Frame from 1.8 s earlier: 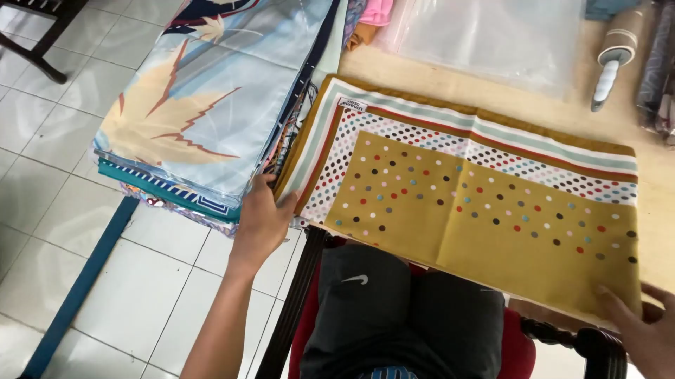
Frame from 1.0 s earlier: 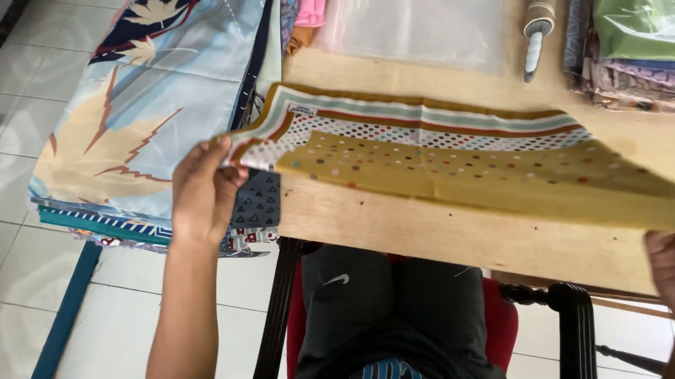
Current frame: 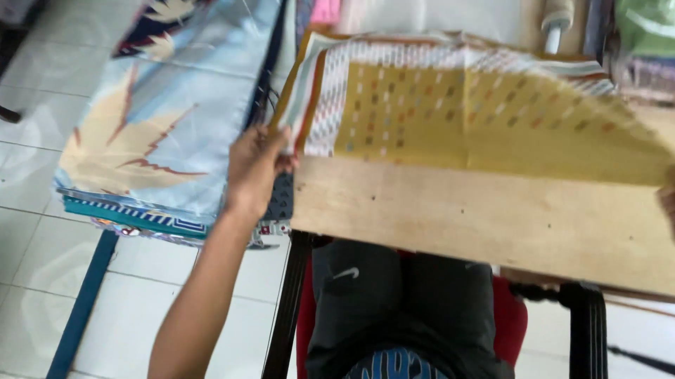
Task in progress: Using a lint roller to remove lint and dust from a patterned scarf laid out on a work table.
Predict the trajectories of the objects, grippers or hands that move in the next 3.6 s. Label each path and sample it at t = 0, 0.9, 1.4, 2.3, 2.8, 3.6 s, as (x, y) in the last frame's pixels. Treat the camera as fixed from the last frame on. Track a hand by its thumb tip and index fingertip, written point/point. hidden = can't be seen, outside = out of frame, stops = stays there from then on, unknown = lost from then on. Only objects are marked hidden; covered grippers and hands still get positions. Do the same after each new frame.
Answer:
mustard polka-dot scarf: (466, 105) (452, 168) (453, 168) (447, 157) stops
left hand: (287, 126)/(283, 136) (371, 120)/(369, 90) (348, 117)/(335, 84) (416, 183)/(421, 149) (421, 166)/(414, 130) (421, 160)/(405, 108)

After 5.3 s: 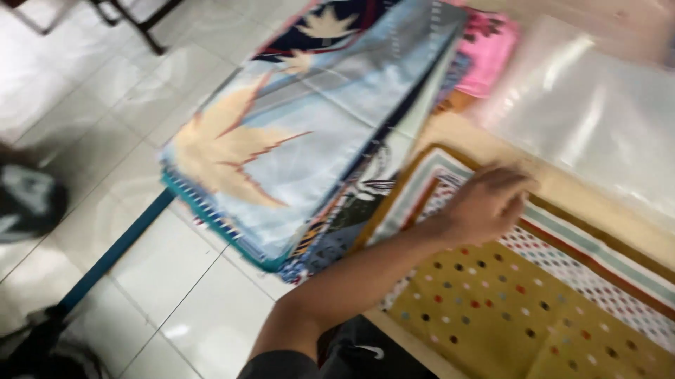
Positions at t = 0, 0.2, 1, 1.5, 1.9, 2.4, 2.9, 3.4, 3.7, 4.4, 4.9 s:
lint roller with white handle: outside outside outside outside outside (493, 240) (495, 200) (482, 191) (506, 168) (521, 163) (504, 193)
left hand: (526, 202)/(539, 192) (520, 186)/(527, 184) (501, 184)/(525, 174) (567, 274)/(577, 279) outside outside outside outside outside outside outside

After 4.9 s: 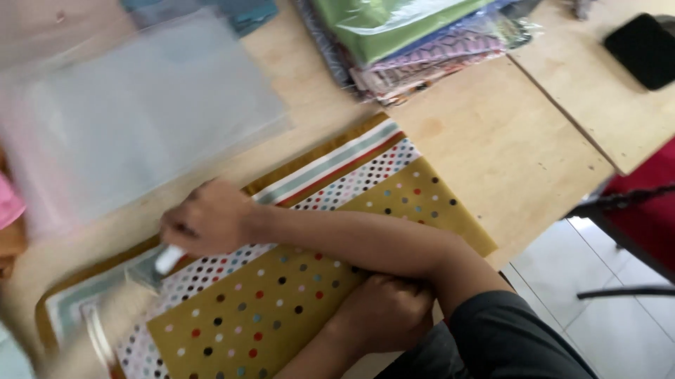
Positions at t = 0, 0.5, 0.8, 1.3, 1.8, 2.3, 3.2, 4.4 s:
lint roller with white handle: (132, 293) (136, 304) (155, 304) (124, 244) (144, 264) (173, 284) (135, 240) (177, 265)
left hand: (422, 304)/(415, 311) (426, 303)/(417, 310) (427, 306)/(420, 319) (427, 296)/(429, 297) (438, 292)/(441, 286) (446, 282)/(453, 273) (444, 286)/(449, 283) (439, 290)/(440, 283)
right hand: (161, 229)/(188, 239) (159, 226)/(194, 240) (175, 232)/(182, 236) (153, 203)/(184, 217) (163, 216)/(204, 232) (174, 215)/(206, 233) (168, 198)/(201, 216) (185, 205)/(203, 225)

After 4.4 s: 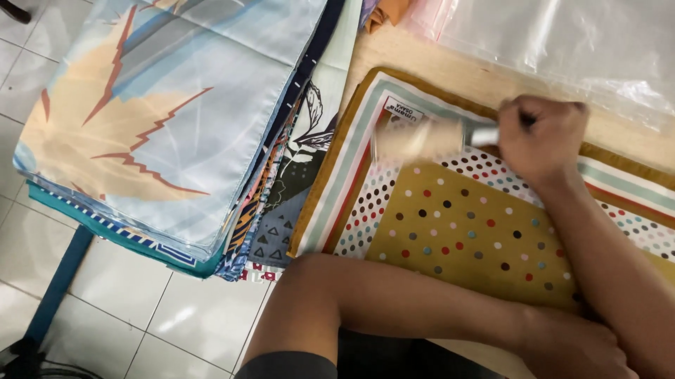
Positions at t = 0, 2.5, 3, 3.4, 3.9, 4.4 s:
lint roller with white handle: (445, 138) (473, 85) (462, 119) (466, 174) (445, 172) (453, 99)
left hand: outside outside outside outside (599, 365)/outside (591, 369)/outside
right hand: (515, 106)/(504, 134) (547, 81)/(541, 130) (531, 97)/(526, 132) (518, 120)/(517, 147) (505, 117)/(512, 148) (530, 88)/(531, 135)

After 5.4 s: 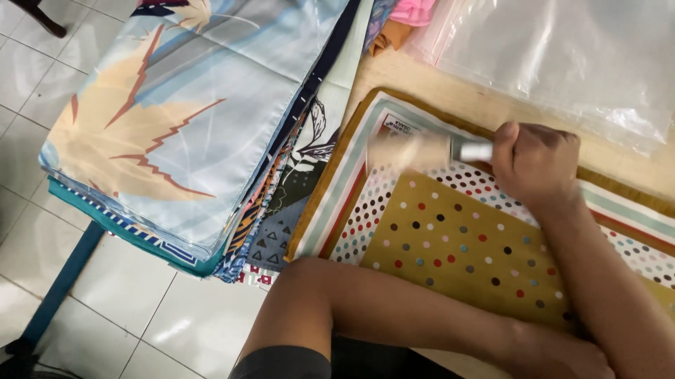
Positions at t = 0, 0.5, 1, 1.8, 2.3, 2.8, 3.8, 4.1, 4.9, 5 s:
lint roller with white handle: (438, 152) (447, 122) (433, 159) (493, 98) (438, 204) (408, 278) (407, 261) (432, 240) (423, 239) (416, 256)
left hand: outside outside outside (530, 205)/(540, 250) (402, 122)/(386, 112) (398, 124)/(377, 109) (400, 125)/(379, 111) (400, 127)/(380, 112) (399, 125)/(386, 108) (397, 126)/(384, 109)
right hand: (512, 124)/(511, 160) (516, 121)/(508, 154) (514, 124)/(503, 149) (532, 157)/(530, 160) (468, 243)/(483, 227) (440, 288)/(459, 275) (439, 284)/(452, 267) (455, 275)/(474, 264) (455, 278)/(479, 269) (454, 285)/(476, 275)

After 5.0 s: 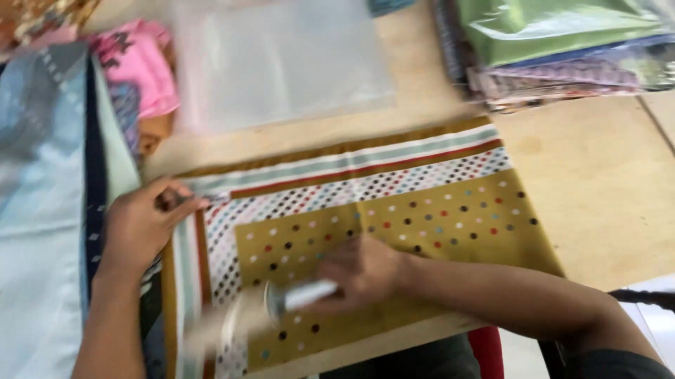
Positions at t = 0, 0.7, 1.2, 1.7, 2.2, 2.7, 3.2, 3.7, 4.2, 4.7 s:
lint roller with white handle: (262, 307) (269, 289) (272, 292) (272, 265) (264, 282) (260, 284) (280, 308) (296, 325) (312, 332) (258, 306)
right hand: (305, 306)/(321, 282) (316, 302)/(323, 279) (320, 299)/(321, 274) (318, 277)/(322, 257) (313, 292)/(320, 269) (310, 287)/(326, 272) (323, 309)/(329, 286) (321, 327)/(331, 299) (323, 338)/(334, 304) (316, 313)/(328, 291)

